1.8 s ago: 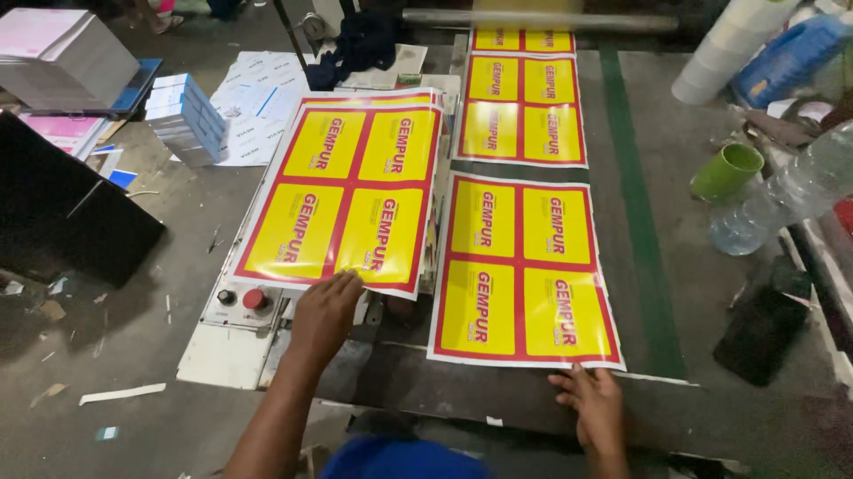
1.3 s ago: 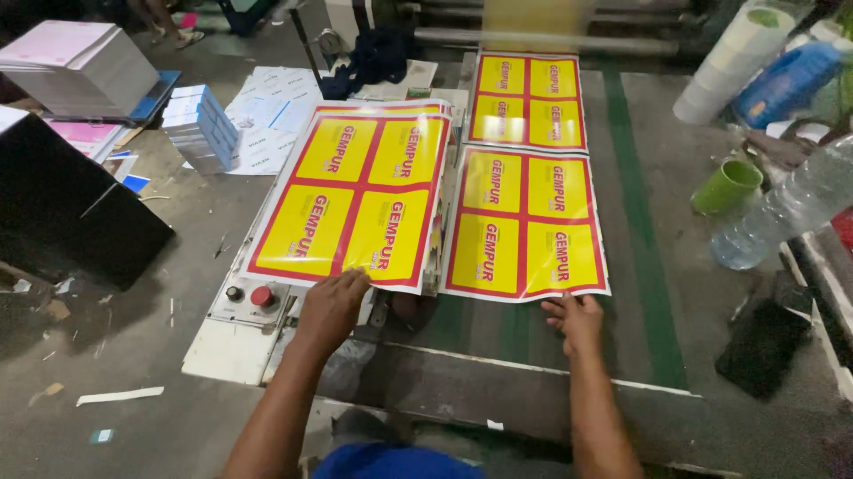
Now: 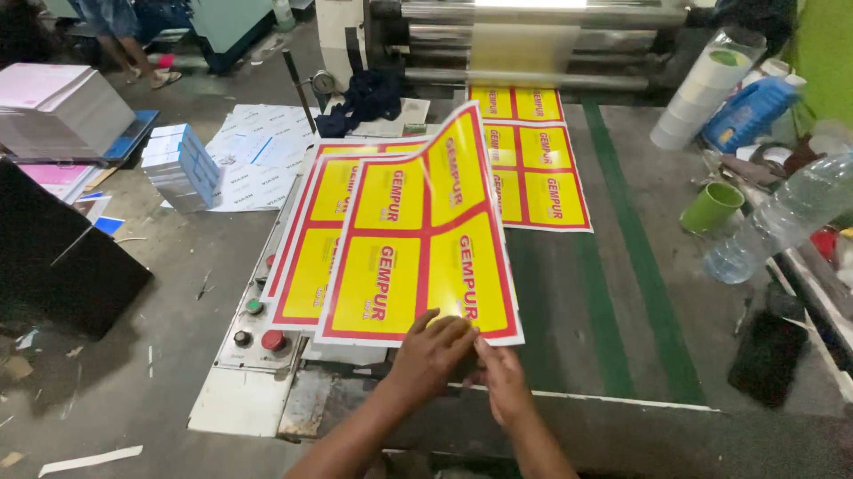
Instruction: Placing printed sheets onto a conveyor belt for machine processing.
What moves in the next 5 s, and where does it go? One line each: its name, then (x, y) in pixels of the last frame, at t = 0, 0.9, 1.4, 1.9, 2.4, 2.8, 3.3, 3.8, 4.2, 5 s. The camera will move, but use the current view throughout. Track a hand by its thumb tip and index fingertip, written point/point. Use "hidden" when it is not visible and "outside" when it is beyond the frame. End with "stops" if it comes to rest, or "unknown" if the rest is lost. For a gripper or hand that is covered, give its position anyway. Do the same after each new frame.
yellow and red GEMPUR sheet: (424, 237) (529, 255) (525, 202) (504, 85) stops
yellow and red GEMPUR sheet: (313, 226) (374, 226) (368, 212) (404, 214) (479, 236) (548, 261) (528, 226) (509, 80) stops
yellow and red GEMPUR sheet: hidden hidden hidden (344, 164) (344, 164) (382, 180) (371, 174) (372, 164) (422, 194) (541, 257)
yellow and red GEMPUR sheet: hidden hidden hidden hidden hidden hidden hidden (305, 196) (305, 196) (372, 196)
left hand: (464, 354)/(471, 327) (386, 334)/(390, 313) (384, 319)/(386, 303) (439, 317)/(438, 299) (435, 325)/(430, 303) (392, 321)/(392, 297) (391, 321)/(393, 303) (414, 323)/(414, 303) (483, 354)/(480, 331) (389, 320)/(389, 297)
right hand: (481, 344)/(471, 337) (594, 344)/(590, 339) (579, 272)/(576, 269) (490, 325)/(483, 319) (551, 341)/(547, 337) (613, 362)/(611, 362) (575, 304)/(572, 301) (532, 322)/(528, 315) (510, 340)/(500, 336) (620, 372)/(618, 368)

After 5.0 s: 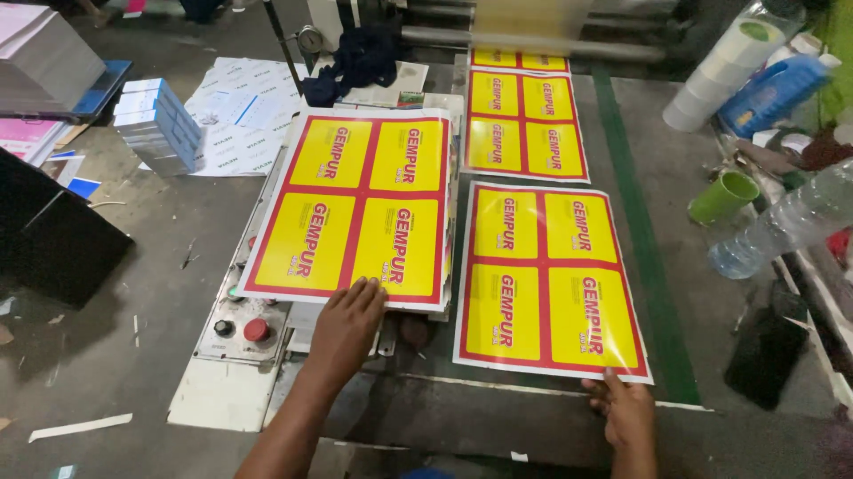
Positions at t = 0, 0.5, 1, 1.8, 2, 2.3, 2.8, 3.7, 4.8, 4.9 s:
yellow and red GEMPUR sheet: (544, 266) (528, 224) (525, 103) (525, 103) (525, 103) (525, 103) (525, 103) (525, 103) hidden hidden
yellow and red GEMPUR sheet: (360, 196) (356, 194) (369, 191) (546, 274) (547, 273) (534, 247) (532, 82) stops
yellow and red GEMPUR sheet: hidden hidden (272, 214) (272, 214) (367, 195) (365, 200) (374, 206) (536, 276) (525, 81) (525, 81)
yellow and red GEMPUR sheet: hidden hidden hidden hidden hidden hidden (273, 224) (273, 224) (383, 216) (400, 227)
left hand: (378, 312)/(378, 289) (378, 300)/(376, 288) (431, 323)/(431, 306) (396, 322)/(385, 289) (381, 315)/(382, 292) (380, 306)/(380, 290) (409, 320)/(409, 300) (403, 313)/(387, 281) (406, 323)/(408, 303) (434, 334)/(435, 314)
right hand: (609, 366)/(608, 362) (589, 304)/(585, 304) (528, 321)/(520, 313) (611, 381)/(611, 378) (613, 380)/(612, 376) (587, 341)/(586, 340) (559, 346)/(554, 338) (602, 383)/(604, 375) (570, 359)/(569, 350) (543, 362)/(539, 350)

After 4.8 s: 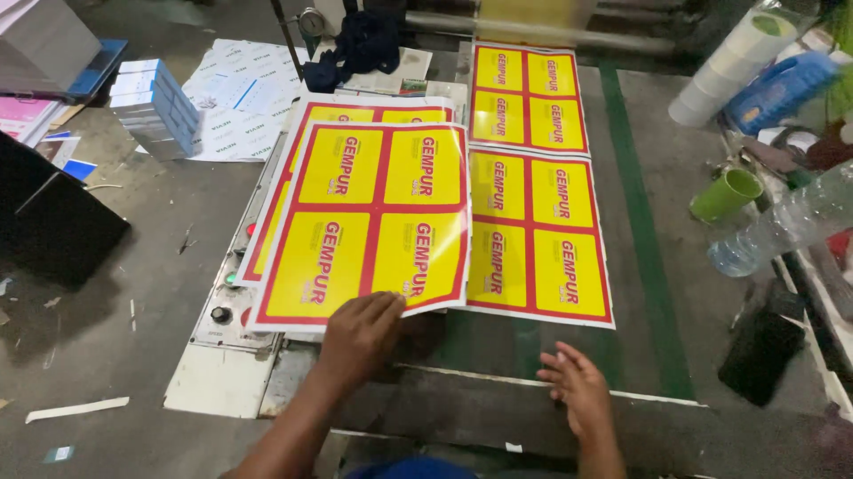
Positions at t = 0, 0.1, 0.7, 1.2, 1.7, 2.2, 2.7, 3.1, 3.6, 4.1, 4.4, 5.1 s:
yellow and red GEMPUR sheet: (376, 210) (392, 223) (463, 262) (547, 297) (538, 270) (527, 101) stops
yellow and red GEMPUR sheet: (276, 200) (276, 200) (276, 200) (364, 193) (369, 194) (392, 218) (441, 247) (519, 281) (557, 295) (532, 254) (522, 67) (522, 67)
yellow and red GEMPUR sheet: hidden hidden hidden hidden hidden (303, 193) (303, 193) (303, 193) (377, 197) (368, 210) (371, 217) (455, 270)
left hand: (399, 317)/(401, 297) (427, 329)/(428, 309) (425, 320)/(418, 296) (380, 307)/(376, 284) (381, 292)/(380, 276) (430, 330)/(430, 311) (454, 346)/(447, 317) (392, 304)/(377, 271) (376, 297)/(375, 280) (383, 297)/(380, 286) (399, 317)/(398, 300) (437, 334)/(429, 309)
right hand: (564, 354)/(562, 345) (536, 356)/(533, 344) (551, 362)/(548, 353) (620, 400)/(618, 396) (598, 361)/(597, 358) (549, 362)/(546, 350) (531, 359)/(525, 347) (606, 395)/(601, 386) (622, 414)/(623, 405) (595, 345)/(595, 343) (588, 356)/(588, 348) (536, 368)/(530, 362)

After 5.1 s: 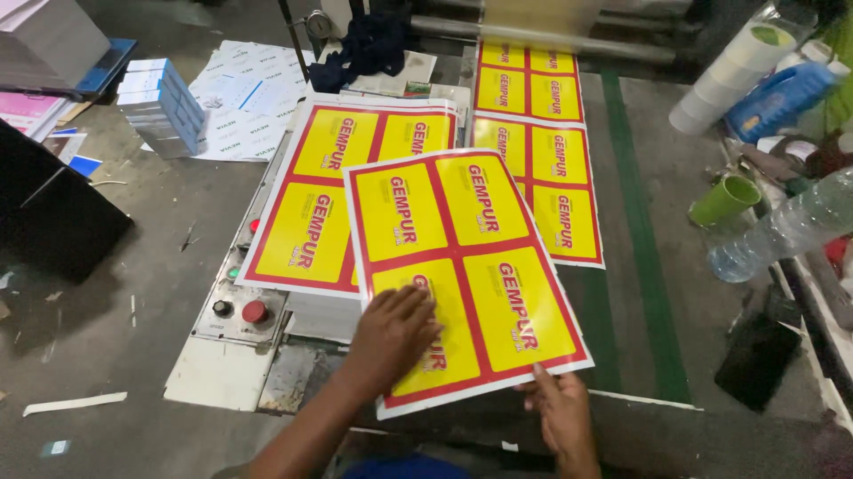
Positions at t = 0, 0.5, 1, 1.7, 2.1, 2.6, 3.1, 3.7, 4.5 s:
yellow and red GEMPUR sheet: (456, 259) (541, 295) (528, 266) (530, 202) stops
yellow and red GEMPUR sheet: (313, 189) (368, 186) (372, 186) (391, 224) (428, 249) (533, 276) (531, 278) (503, 14) (503, 14)
yellow and red GEMPUR sheet: hidden hidden hidden (289, 187) (289, 187) (289, 187) (372, 182) (379, 194) (465, 296)
left hand: (438, 329)/(430, 305) (386, 308)/(380, 277) (385, 297)/(382, 276) (449, 338)/(449, 315) (458, 358)/(451, 323) (391, 306)/(378, 274) (378, 281)/(377, 267) (393, 300)/(390, 287) (482, 402)/(484, 378)
right hand: (535, 367)/(529, 361) (609, 406)/(608, 401) (587, 366)/(585, 366) (511, 357)/(506, 342) (521, 355)/(518, 346) (605, 398)/(601, 393) (603, 395)/(600, 393) (585, 358)/(587, 349) (494, 389)/(489, 376)

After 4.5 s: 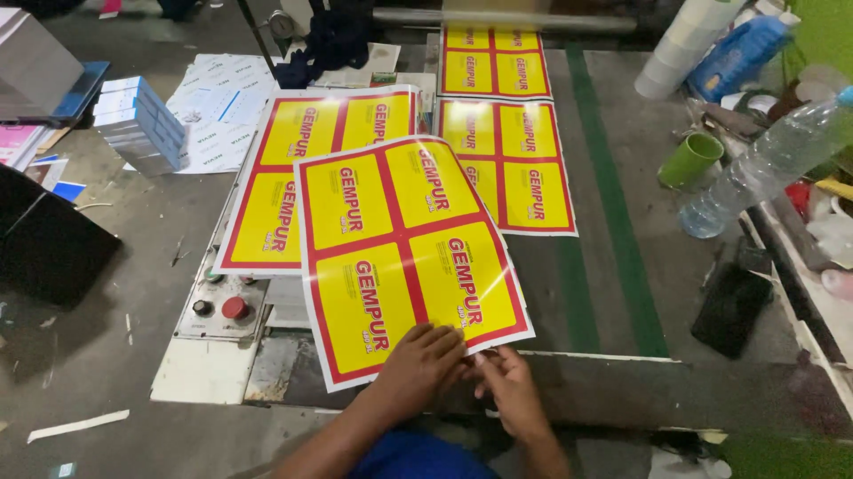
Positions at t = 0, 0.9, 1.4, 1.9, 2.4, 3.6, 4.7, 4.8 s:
yellow and red GEMPUR sheet: (403, 242) (470, 222) (454, 173) (428, 77) stops
yellow and red GEMPUR sheet: (276, 180) (276, 180) (292, 139) (271, 95) (369, 156) (480, 188) outside outside
yellow and red GEMPUR sheet: hidden hidden hidden (157, 61) (157, 61) (270, 95) (275, 81) (374, 145)
left hand: (461, 368)/(462, 345) (354, 284)/(344, 259) (334, 276)/(337, 259) (356, 259)/(352, 245) (437, 311)/(438, 289) (358, 263)/(357, 251) (402, 287)/(400, 269) (385, 276)/(379, 254)
right hand: (477, 359)/(473, 348) (564, 359)/(564, 355) (557, 300)/(556, 298) (530, 271)/(530, 267) (482, 308)/(478, 303) (550, 299)/(546, 301) (525, 315)/(520, 313) (548, 324)/(545, 321)

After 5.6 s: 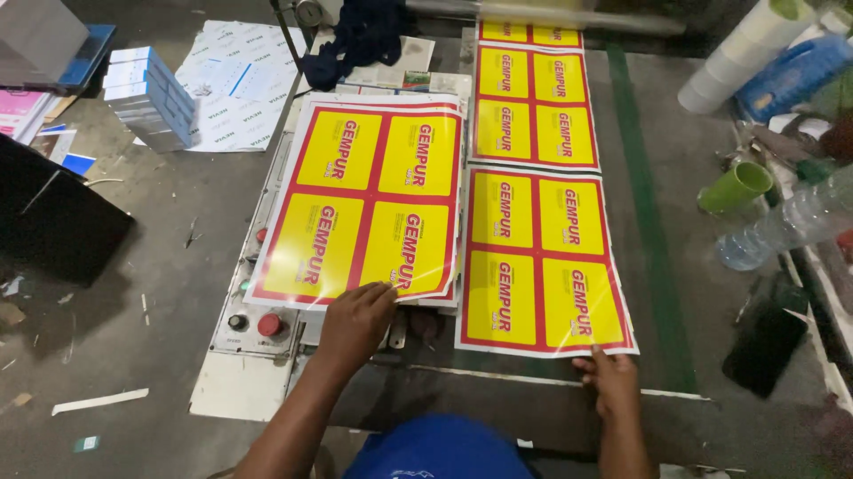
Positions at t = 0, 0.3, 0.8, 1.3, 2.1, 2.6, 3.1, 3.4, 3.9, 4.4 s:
yellow and red GEMPUR sheet: (538, 253) (523, 70) stops
yellow and red GEMPUR sheet: (369, 197) (368, 198) (396, 246) (510, 276) (556, 291) (532, 147) stops
yellow and red GEMPUR sheet: hidden hidden (290, 192) (290, 192) (371, 197) (370, 201) (438, 241) (497, 255) (556, 302) (540, 260)
left hand: (390, 307)/(393, 292) (387, 301)/(387, 288) (480, 361)/(476, 343) (427, 330)/(424, 303) (392, 310)/(394, 294) (389, 308)/(387, 294) (493, 381)/(493, 353) (440, 334)/(437, 311) (229, 313)/(215, 309) (245, 322)/(233, 320)
right hand: (596, 344)/(593, 343) (594, 335)/(593, 333) (503, 354)/(495, 348) (593, 385)/(588, 378) (608, 386)/(605, 378) (588, 333)/(584, 328) (507, 358)/(502, 356) (571, 361)/(567, 357) (615, 408)/(618, 398) (587, 356)/(585, 353)

